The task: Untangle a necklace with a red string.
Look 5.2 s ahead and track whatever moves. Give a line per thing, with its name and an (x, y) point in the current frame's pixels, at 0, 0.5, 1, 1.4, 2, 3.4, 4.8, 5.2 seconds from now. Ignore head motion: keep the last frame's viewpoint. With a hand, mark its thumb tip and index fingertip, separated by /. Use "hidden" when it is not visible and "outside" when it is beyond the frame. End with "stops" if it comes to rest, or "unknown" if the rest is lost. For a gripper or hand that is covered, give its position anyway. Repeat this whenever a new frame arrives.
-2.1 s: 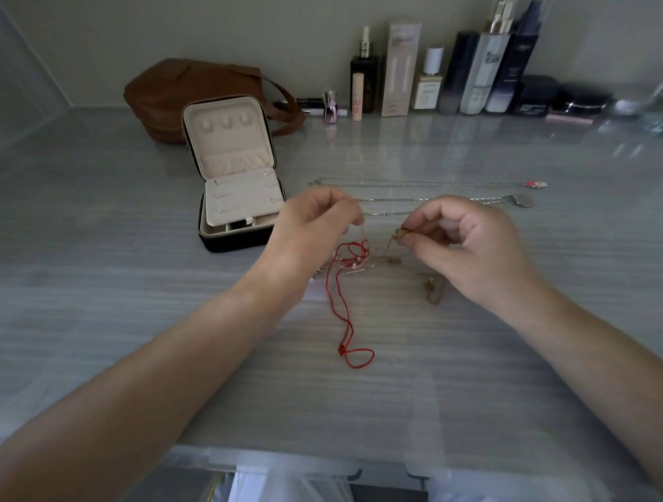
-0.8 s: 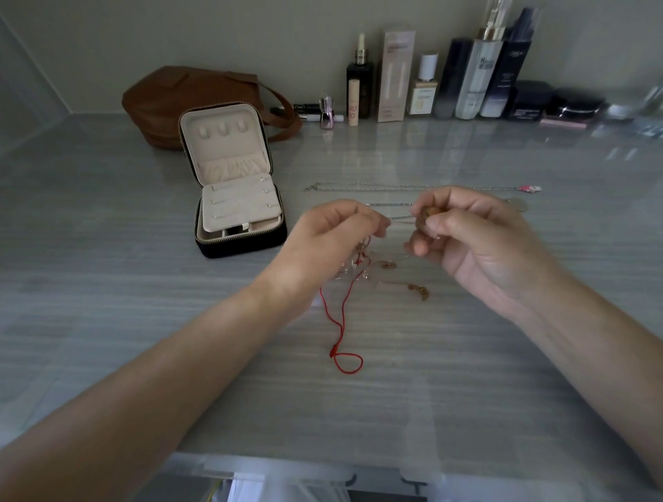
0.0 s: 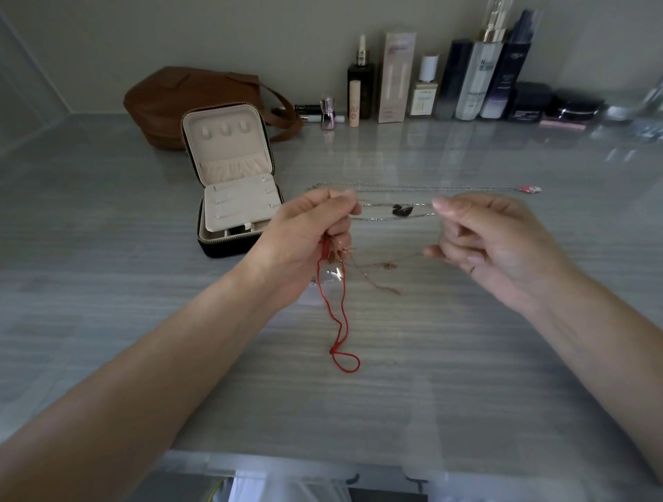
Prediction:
red string necklace tangle: (334, 285) (325, 299) (318, 297) (319, 297) (327, 306) (337, 298) (338, 313) (339, 312)
gold chain with black swan pendant: (402, 211) (409, 215) (401, 212) (408, 228) (404, 190) (403, 252) (408, 264) (422, 285)
left hand: (353, 194)/(356, 214) (361, 208)/(361, 228) (353, 212)/(355, 231) (357, 215)/(362, 235) (354, 259)/(362, 260) (373, 263)/(376, 259) (352, 286)/(356, 282) (351, 288)/(354, 283)
right hand: (423, 203)/(462, 235) (472, 190)/(475, 225) (493, 162)/(501, 193) (465, 196)/(432, 185) (462, 203)/(444, 136) (388, 251)/(392, 177) (460, 278)/(459, 299) (393, 264)/(390, 249)

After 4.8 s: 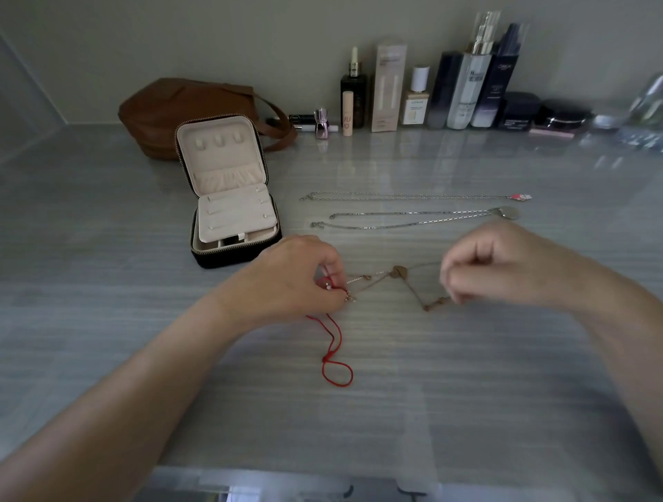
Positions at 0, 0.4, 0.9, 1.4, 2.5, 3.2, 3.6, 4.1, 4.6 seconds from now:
red string necklace tangle: (331, 323) (332, 322) (328, 309) (335, 311) (340, 335) (341, 335) (342, 333) (346, 326) (355, 317)
gold chain with black swan pendant: (400, 274) (415, 294) (433, 316) (418, 316) (417, 306) (427, 325) (427, 323) (423, 314) (423, 316)
left hand: (346, 296)/(349, 291) (345, 298)/(347, 293) (345, 278)/(362, 264) (354, 284)/(365, 269) (386, 296)/(389, 292) (386, 297)/(385, 302) (381, 287)/(383, 290) (370, 297)/(368, 291) (382, 286)/(380, 276)
right hand: (450, 288)/(451, 308) (386, 273)/(383, 258) (420, 309)/(422, 307) (374, 284)/(385, 285) (397, 279)/(399, 284) (379, 309)/(390, 301) (397, 302)/(401, 302) (403, 290)/(409, 293) (411, 300)/(410, 300)

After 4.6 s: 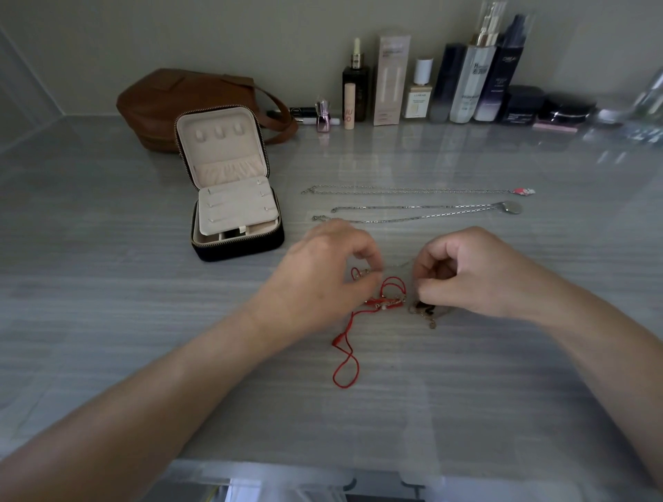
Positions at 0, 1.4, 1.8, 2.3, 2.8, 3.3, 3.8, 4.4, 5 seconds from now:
red string necklace tangle: (357, 311) (356, 305) (355, 304) (354, 303) (354, 303) (354, 311) (358, 300) (364, 325) (367, 308)
left hand: (385, 280)/(383, 269) (376, 273)/(386, 273) (371, 270)/(383, 272) (379, 268)/(385, 258) (387, 251)/(385, 250) (382, 271)/(385, 268) (362, 250)/(361, 254) (416, 286)/(403, 261) (384, 266)/(390, 262)
right hand: (414, 293)/(413, 294) (402, 281)/(404, 284) (400, 266)/(400, 275) (378, 286)/(382, 275) (384, 274)/(392, 271) (392, 280)/(398, 277) (399, 277)/(405, 276) (397, 272)/(405, 271) (411, 267)/(414, 264)

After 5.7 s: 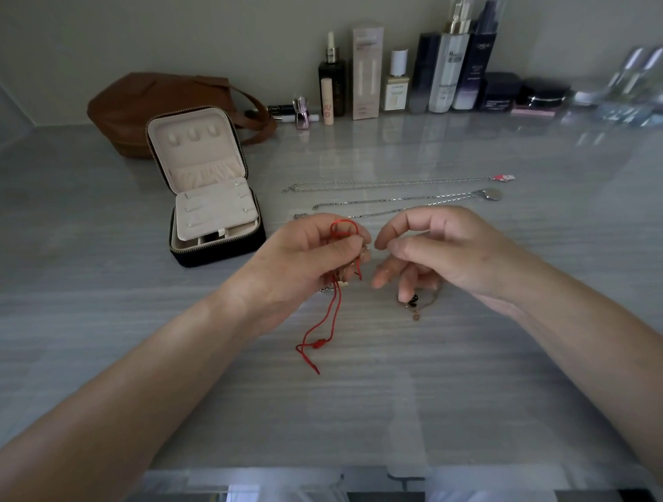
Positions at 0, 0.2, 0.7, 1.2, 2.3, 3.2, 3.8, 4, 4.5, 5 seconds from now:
gold chain with black swan pendant: (413, 301) (410, 300) (408, 299) (408, 305) (407, 299) (399, 292) (401, 292) (400, 292) (410, 306) (402, 298)
left hand: (365, 246)/(372, 243) (362, 251)/(371, 240) (359, 254)/(368, 228) (363, 250)/(367, 229) (351, 236)/(361, 220) (346, 241)/(353, 221) (349, 250)/(360, 228) (350, 253)/(361, 234) (343, 238)/(351, 243) (347, 244)/(357, 237)
right hand: (381, 249)/(376, 252) (372, 249)/(375, 256) (358, 272)/(375, 270) (354, 277)/(373, 278) (361, 251)/(366, 257) (365, 254)/(368, 257) (378, 251)/(390, 251) (378, 245)/(396, 243) (373, 258)/(389, 235) (346, 268)/(341, 262)

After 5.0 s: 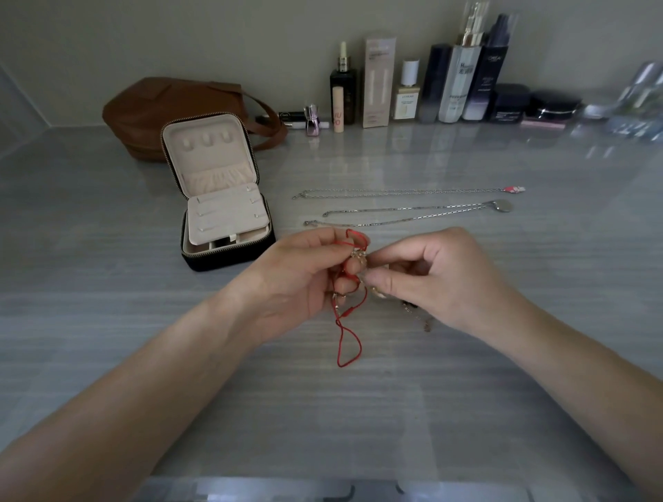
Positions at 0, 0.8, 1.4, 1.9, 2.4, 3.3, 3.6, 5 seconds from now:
red string necklace tangle: (347, 298) (335, 295) (338, 297) (335, 301) (325, 296) (331, 303) stops
gold chain with black swan pendant: (414, 308) (393, 266) (381, 291) (371, 286) (354, 289) (385, 246) (392, 249) (377, 273)
left hand: (360, 253)/(370, 247) (357, 253)/(364, 265) (368, 249)/(370, 264) (361, 242)/(365, 262) (344, 229)/(353, 247) (353, 240)/(356, 263) (377, 248)/(356, 268) (364, 236)/(370, 254)
right hand: (358, 277)/(353, 271) (438, 205)/(461, 219) (407, 239)/(386, 235) (384, 242)/(373, 227) (367, 254)/(370, 243) (429, 182)/(429, 183) (427, 179)/(431, 182) (384, 230)/(393, 227)

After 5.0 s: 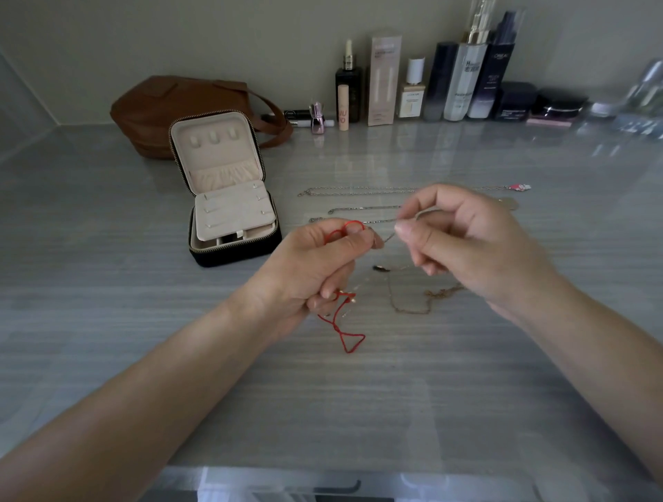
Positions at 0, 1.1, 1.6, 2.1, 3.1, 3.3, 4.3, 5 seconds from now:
red string necklace tangle: (340, 302) (340, 304) (347, 301) (341, 307) (319, 299) (313, 298) (305, 299) (310, 290)
gold chain with black swan pendant: (383, 269) (381, 242) (394, 220) (423, 193) (531, 165) (534, 219) (558, 215) (448, 317)
left hand: (370, 232)/(376, 250) (370, 247)/(368, 262) (377, 247)/(386, 264) (370, 249)/(378, 264) (356, 253)/(342, 264) (351, 251)/(335, 260) (350, 257)/(337, 260) (345, 229)/(350, 251)
right hand: (391, 226)/(399, 223) (382, 251)/(374, 236) (402, 229)/(388, 223) (423, 200)/(423, 204) (521, 144)/(527, 169) (546, 127)/(499, 199) (631, 105)/(550, 111) (414, 267)/(434, 288)

